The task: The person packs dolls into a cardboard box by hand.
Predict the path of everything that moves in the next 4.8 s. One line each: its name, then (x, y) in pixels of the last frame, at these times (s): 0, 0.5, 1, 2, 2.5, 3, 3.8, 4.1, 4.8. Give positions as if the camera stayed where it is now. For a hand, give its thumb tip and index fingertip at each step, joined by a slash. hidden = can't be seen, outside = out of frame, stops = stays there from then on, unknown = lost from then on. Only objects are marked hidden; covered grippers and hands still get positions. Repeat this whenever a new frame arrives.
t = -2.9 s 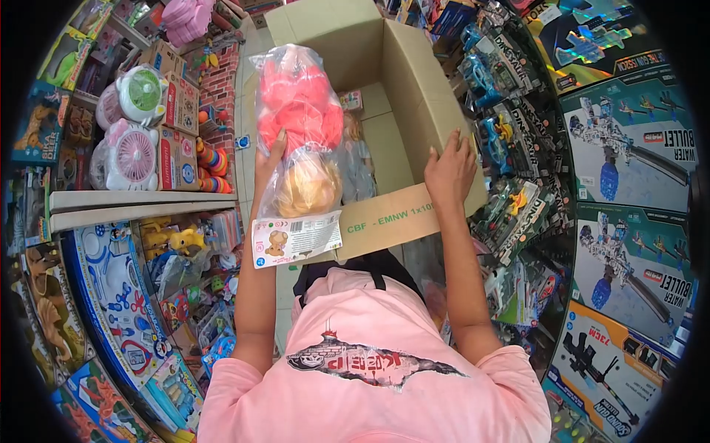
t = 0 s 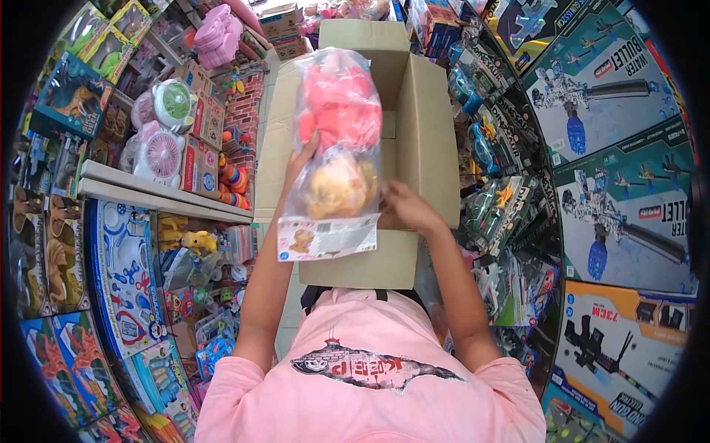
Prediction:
open cardboard box: (361, 155) (376, 144) stops
bagged doll in red dress: hidden (374, 143) (374, 158) (378, 151) stops
right hand: (376, 192)/(374, 193) (377, 139)/(403, 142) (375, 176)/(388, 160) (244, 265)/(237, 254) (328, 289)/(337, 287) (292, 248)/(299, 251) (295, 162)/(299, 167) (295, 175)/(302, 181) (316, 96)/(316, 101)

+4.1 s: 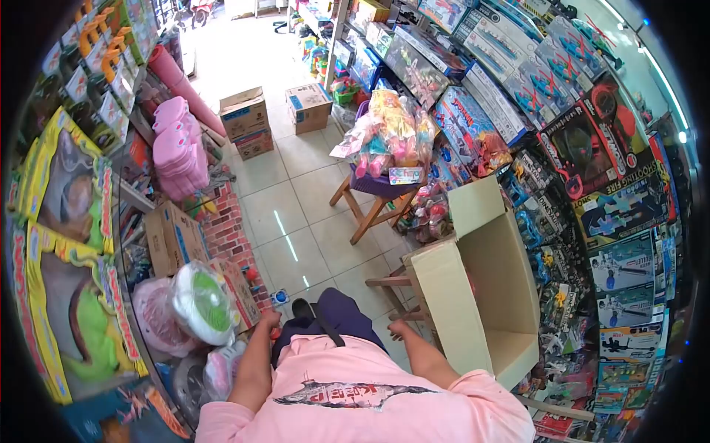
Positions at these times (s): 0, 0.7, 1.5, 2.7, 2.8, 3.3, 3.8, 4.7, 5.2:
bagged doll in gold dress: (394, 124) (394, 124) (394, 124) (359, 85) (355, 88) (356, 95) (382, 112) (423, 191) (492, 213)
bagged floral doll with blue headband: hidden hidden hidden (376, 89) (375, 97) (385, 88) (414, 147) (397, 319) (444, 363)
left hand: (280, 311)/(279, 316) (273, 239)/(273, 244) (368, 101)/(368, 104) (358, 74)/(359, 78) (353, 77)/(354, 81) (352, 83)/(356, 90) (378, 93)/(388, 105) (430, 166)/(435, 181) (501, 182)/(504, 197)
right hand: (385, 327)/(389, 328) (367, 237)/(365, 240) (436, 165)/(441, 167) (364, 109)/(384, 111) (362, 118)/(386, 121) (378, 101)/(391, 114) (426, 168)/(427, 172) (386, 346)/(397, 339) (437, 383)/(438, 377)

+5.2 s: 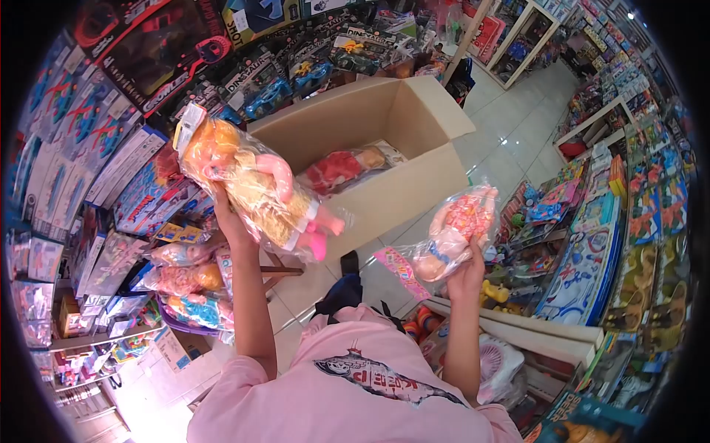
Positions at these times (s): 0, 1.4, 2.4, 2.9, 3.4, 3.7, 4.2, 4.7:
bagged doll in gold dress: (257, 186) (256, 170) (356, 195) (354, 173) stops
bagged floral doll with blue headband: (453, 235) (377, 178) (399, 155) (399, 155) (399, 155) (399, 155) hidden hidden
left hand: (215, 186)/(232, 170) (237, 172)/(237, 171) (360, 197)/(359, 189) (347, 172)/(345, 156) (417, 213)/(422, 214) (357, 271)/(354, 272) (322, 295)/(321, 298) (319, 310)/(316, 312)
right hand: (474, 239)/(463, 229) (392, 189)/(376, 184) (390, 182)/(375, 179) (381, 141)/(373, 134) (447, 189)/(451, 189) (423, 283)/(426, 282) (407, 336)/(405, 340) (400, 334)/(400, 336)

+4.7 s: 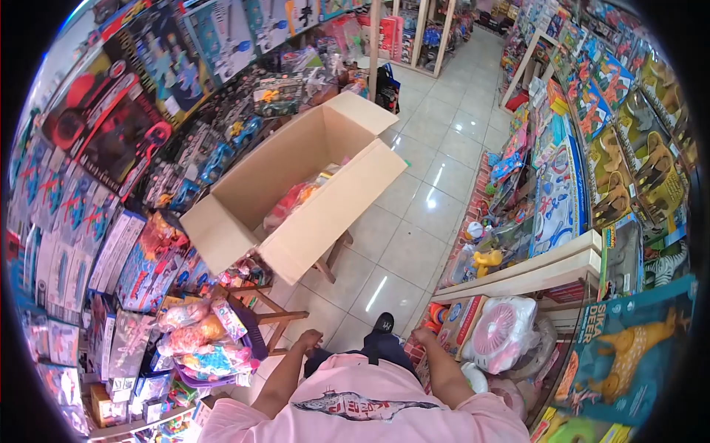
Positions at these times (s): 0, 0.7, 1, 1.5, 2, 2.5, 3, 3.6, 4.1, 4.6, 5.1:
bagged baby doll in blue top and yellow skirt: hidden (192, 309) (192, 309) (191, 308) (166, 344) (187, 399) (184, 380) (223, 320) (258, 294) (231, 265) (227, 218)
bagged doll in teal dress: (213, 361) (213, 361) (213, 361) (213, 361) (213, 361) (207, 363) (203, 366) (305, 284) (424, 235) (407, 193) (392, 126)
left hand: (323, 334)/(322, 337) (243, 396)/(248, 395) (182, 388)/(178, 386) (177, 332)/(162, 320) (158, 362)/(132, 351) (174, 411)/(172, 408) (169, 393)/(164, 387) (211, 339)/(195, 320) (258, 308)/(240, 292) (226, 268)/(214, 260) (214, 217)/(209, 213)
right hand: (411, 332)/(413, 335) (301, 314)/(303, 314) (220, 301)/(222, 297) (192, 316)/(188, 307) (162, 339)/(152, 339) (209, 364)/(204, 348) (205, 366)/(200, 354) (313, 296)/(314, 273) (444, 243)/(429, 229) (423, 203)/(413, 193) (396, 140)/(401, 126)

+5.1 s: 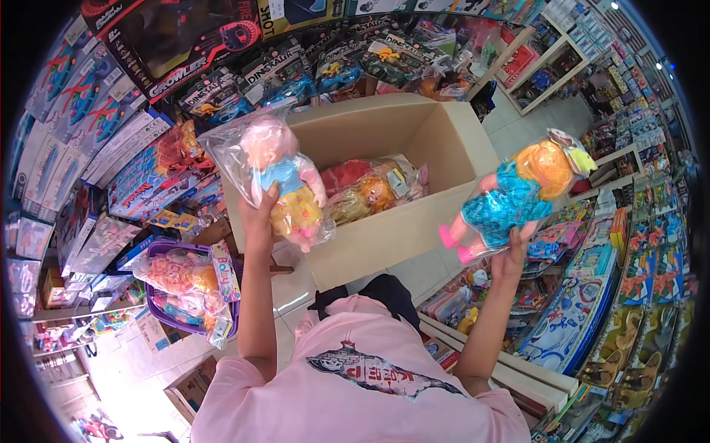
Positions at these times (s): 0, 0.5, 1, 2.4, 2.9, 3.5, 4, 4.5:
bagged baby doll in blue top and yellow skirt: (280, 181) (252, 179) (262, 178) (372, 144) (368, 153) (376, 144) stops
bagged doll in teal dress: (513, 199) (393, 121) (321, 161) (332, 164) stops
left hand: (272, 188)/(263, 173) (240, 189)/(235, 181) (250, 196)/(239, 196) (356, 155)/(352, 141) (341, 167)/(335, 152) (260, 169)/(258, 180) (304, 263)/(305, 263) (308, 290)/(305, 292)
right hand: (515, 227)/(519, 205) (422, 144)/(419, 124) (346, 165)/(327, 155) (404, 135)/(394, 132) (396, 156)/(398, 152) (476, 135)/(476, 132) (408, 295)/(413, 297) (389, 341)/(388, 344)

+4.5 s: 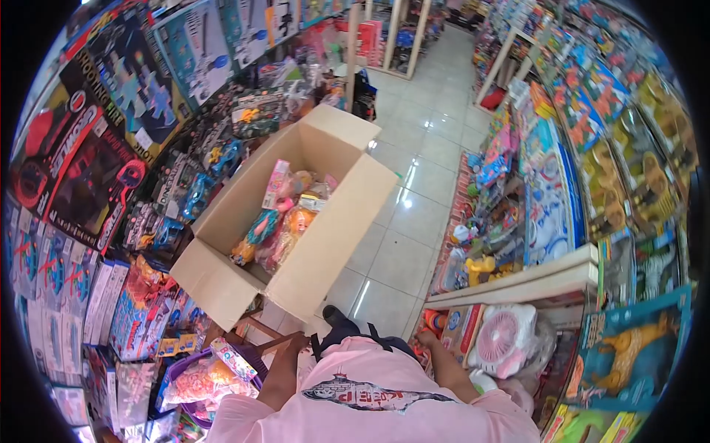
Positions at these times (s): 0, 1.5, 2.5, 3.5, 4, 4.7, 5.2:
bagged orange-haired doll in red floral dress: (205, 380) (205, 380) (199, 388) (191, 427) (199, 405) (259, 370) (276, 343)
bagged doll in pale pink dress: hidden (220, 400) (220, 400) (217, 398) (218, 399) (359, 384) (417, 336)
left hand: (313, 337)/(313, 341) (260, 434)/(262, 434) (188, 411)/(177, 404) outside/(196, 441) (198, 430)/(193, 419) (252, 399)/(248, 382) (268, 373)/(267, 352)
right hand: (411, 336)/(413, 339) (338, 391)/(340, 390) (220, 392)/(202, 380) (237, 404)/(215, 383) (241, 416)/(241, 402) (357, 407)/(367, 379) (420, 351)/(418, 331)

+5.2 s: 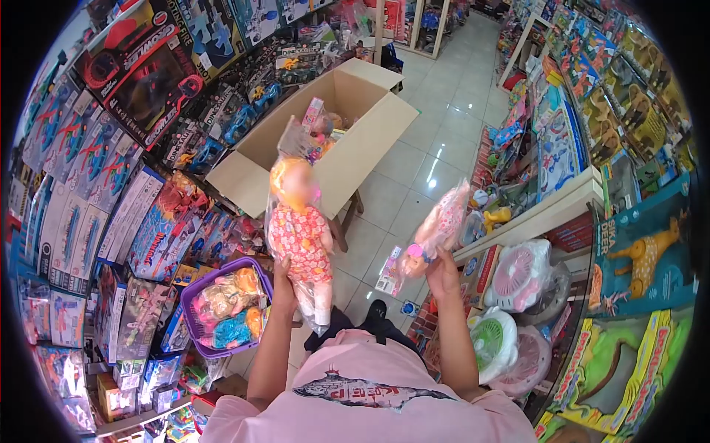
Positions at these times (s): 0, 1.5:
bagged orange-haired doll in red floral dress: (300, 238) (268, 178)
bagged doll in pale pink dress: (435, 233) (311, 164)
left hand: (287, 258)/(289, 244) (238, 161)/(238, 161)
right hand: (438, 248)/(436, 232) (330, 145)/(318, 143)

